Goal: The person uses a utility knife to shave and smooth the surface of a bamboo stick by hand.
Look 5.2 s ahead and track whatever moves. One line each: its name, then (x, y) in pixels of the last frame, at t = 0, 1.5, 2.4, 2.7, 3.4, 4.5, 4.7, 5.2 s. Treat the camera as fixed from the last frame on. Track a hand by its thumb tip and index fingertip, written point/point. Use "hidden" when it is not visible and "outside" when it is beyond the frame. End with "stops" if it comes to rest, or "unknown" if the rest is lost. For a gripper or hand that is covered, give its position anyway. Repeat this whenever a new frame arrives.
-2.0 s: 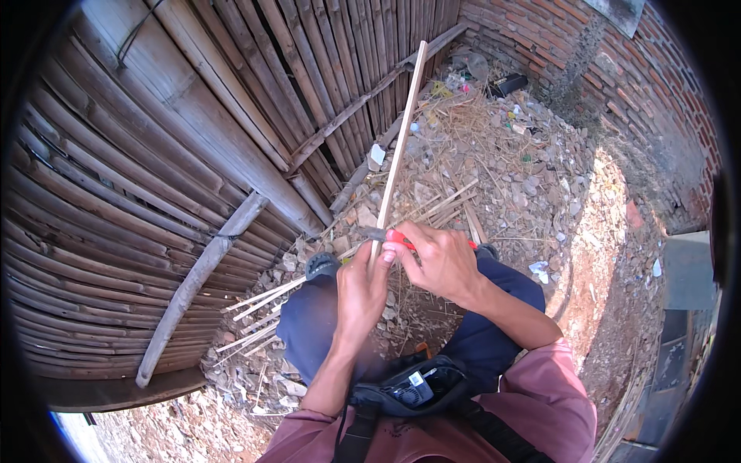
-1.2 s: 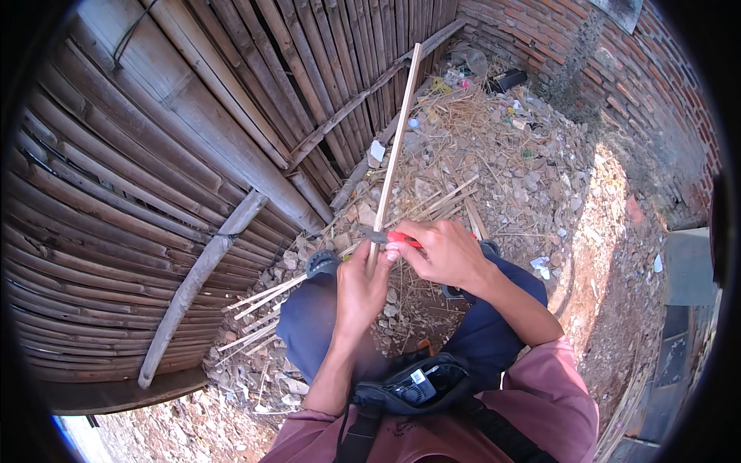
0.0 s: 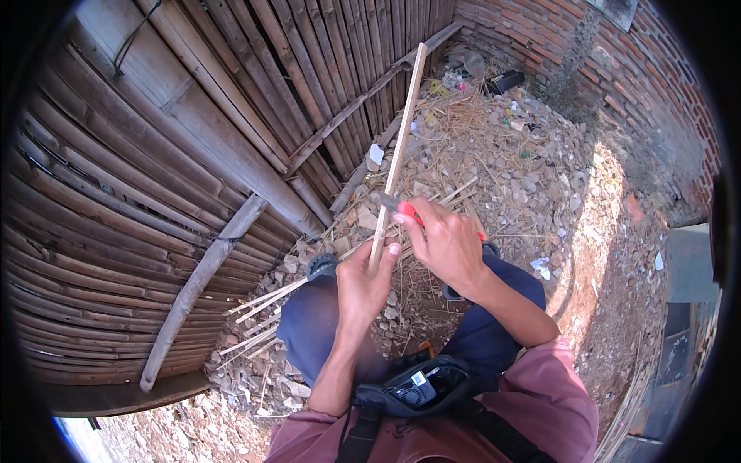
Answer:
long pale bamboo strip: (391, 183) (385, 194) stops
red utility knife: (412, 213) (405, 251) (399, 257) (399, 257) (398, 260) (398, 256) (397, 256) (397, 249)
left hand: (392, 244)/(388, 241) (403, 273)/(398, 261) (406, 273)/(398, 265) (403, 272)/(401, 270) (402, 273)/(399, 274) (398, 268)/(395, 267) (400, 269)/(398, 271) (397, 260)/(391, 264)
right hand: (403, 216)/(415, 213) (399, 266)/(397, 244) (393, 269)/(394, 252) (391, 269)/(392, 253) (388, 272)/(389, 256) (390, 266)/(394, 254) (389, 266)/(392, 253) (391, 256)/(393, 246)

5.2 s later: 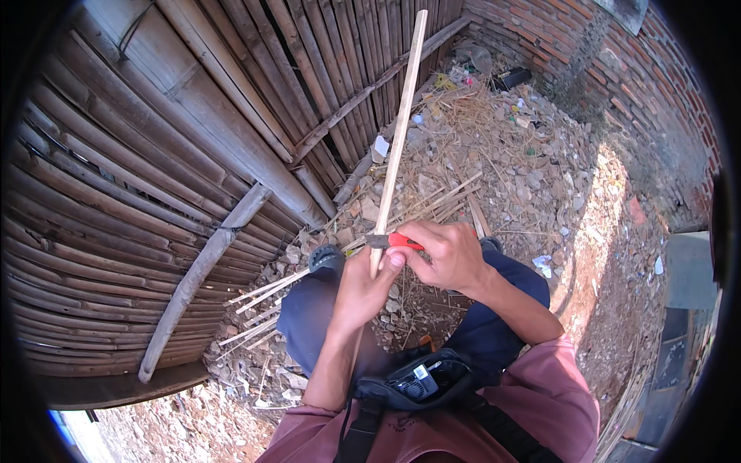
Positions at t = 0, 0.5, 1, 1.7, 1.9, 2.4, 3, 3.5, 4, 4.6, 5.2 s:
red utility knife: (405, 241) (406, 246) (406, 239) (410, 240) (409, 241) (407, 244) (406, 236) (408, 243) (406, 237) (410, 230) (420, 202)
left hand: (404, 252)/(398, 256) (404, 257)/(397, 254) (399, 246)/(394, 260) (406, 253)/(394, 245) (404, 253)/(392, 243) (404, 252)/(391, 245) (397, 244)/(390, 249) (403, 251)/(393, 251) (398, 245)/(394, 249) (399, 245)/(387, 246) (398, 248)/(384, 254)
right hand: (398, 249)/(401, 238) (399, 255)/(404, 244) (397, 248)/(403, 236) (400, 251)/(405, 237) (401, 252)/(404, 240) (400, 252)/(403, 242) (397, 244)/(401, 231) (403, 252)/(403, 241) (402, 247)/(403, 235) (405, 239)/(406, 226) (406, 210)/(414, 201)

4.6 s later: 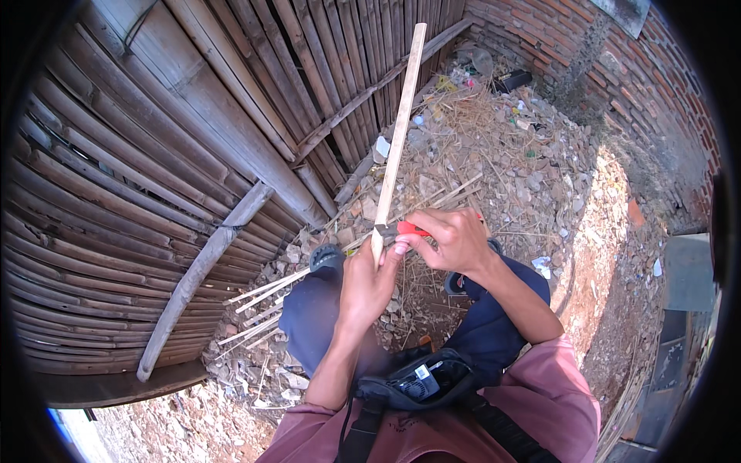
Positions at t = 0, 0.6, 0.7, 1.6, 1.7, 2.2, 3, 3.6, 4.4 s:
long pale bamboo strip: (388, 188) (392, 183) (392, 192) (421, 211) (423, 207) (379, 196) stops
red utility knife: (413, 229) (424, 201) (432, 186) (497, 110) (502, 125) (469, 133) (400, 245) stops
left hand: (402, 244)/(390, 245) (402, 247)/(387, 252) (401, 250)/(388, 259) (410, 282)/(393, 285) (414, 283)/(397, 285) (390, 255)/(375, 263) (397, 257)/(384, 252) (393, 253)/(380, 252) (392, 251)/(378, 251)
right hand: (408, 238)/(410, 225) (410, 209)/(418, 200) (417, 192)/(427, 184) (484, 100)/(487, 104) (488, 119)/(494, 126) (463, 137)/(465, 135) (394, 258)/(395, 241) stops

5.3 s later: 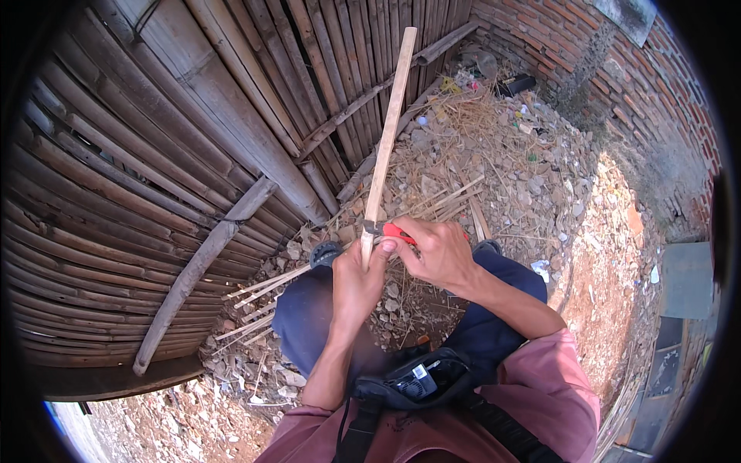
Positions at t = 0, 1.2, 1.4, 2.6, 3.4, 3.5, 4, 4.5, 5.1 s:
long pale bamboo strip: (376, 190) (411, 203) (402, 200) (406, 196) (392, 191) (393, 191) (389, 192) (395, 195) (405, 191)
red utility knife: (401, 233) (497, 125) (482, 142) (468, 145) (407, 239) (407, 238) (416, 219) (418, 215) (429, 203)
left hand: (388, 241)/(383, 244) (414, 257)/(394, 273) (402, 248)/(389, 263) (394, 249)/(401, 274) (399, 252)/(398, 243) (399, 252)/(397, 245) (393, 248)/(387, 249) (392, 251)/(385, 254) (391, 249)/(389, 255)
right hand: (391, 243)/(396, 230) (485, 115)/(484, 120) (472, 137)/(474, 137) (463, 146)/(463, 153) (400, 249)/(404, 236) (401, 250)/(404, 234) (406, 229)/(414, 215) (408, 221)/(416, 211) (414, 212)/(421, 197)

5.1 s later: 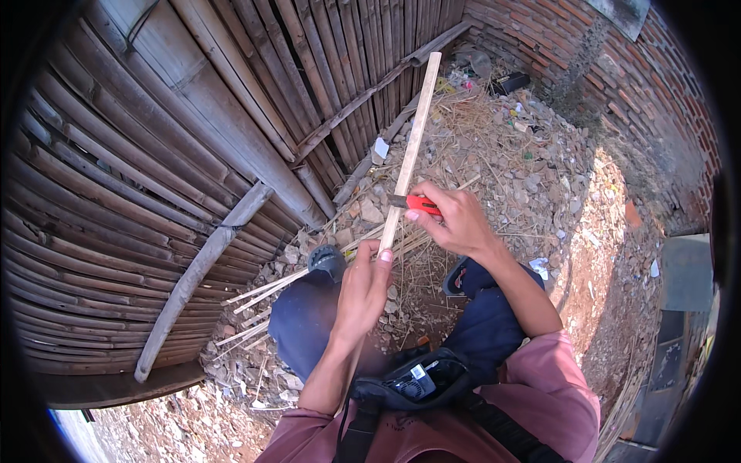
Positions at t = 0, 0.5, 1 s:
long pale bamboo strip: (399, 193) (393, 203) (386, 207)
red utility knife: (424, 205) (411, 224) (402, 237)
right hand: (409, 215)/(416, 199) (397, 235)/(404, 222) (393, 248)/(397, 234)

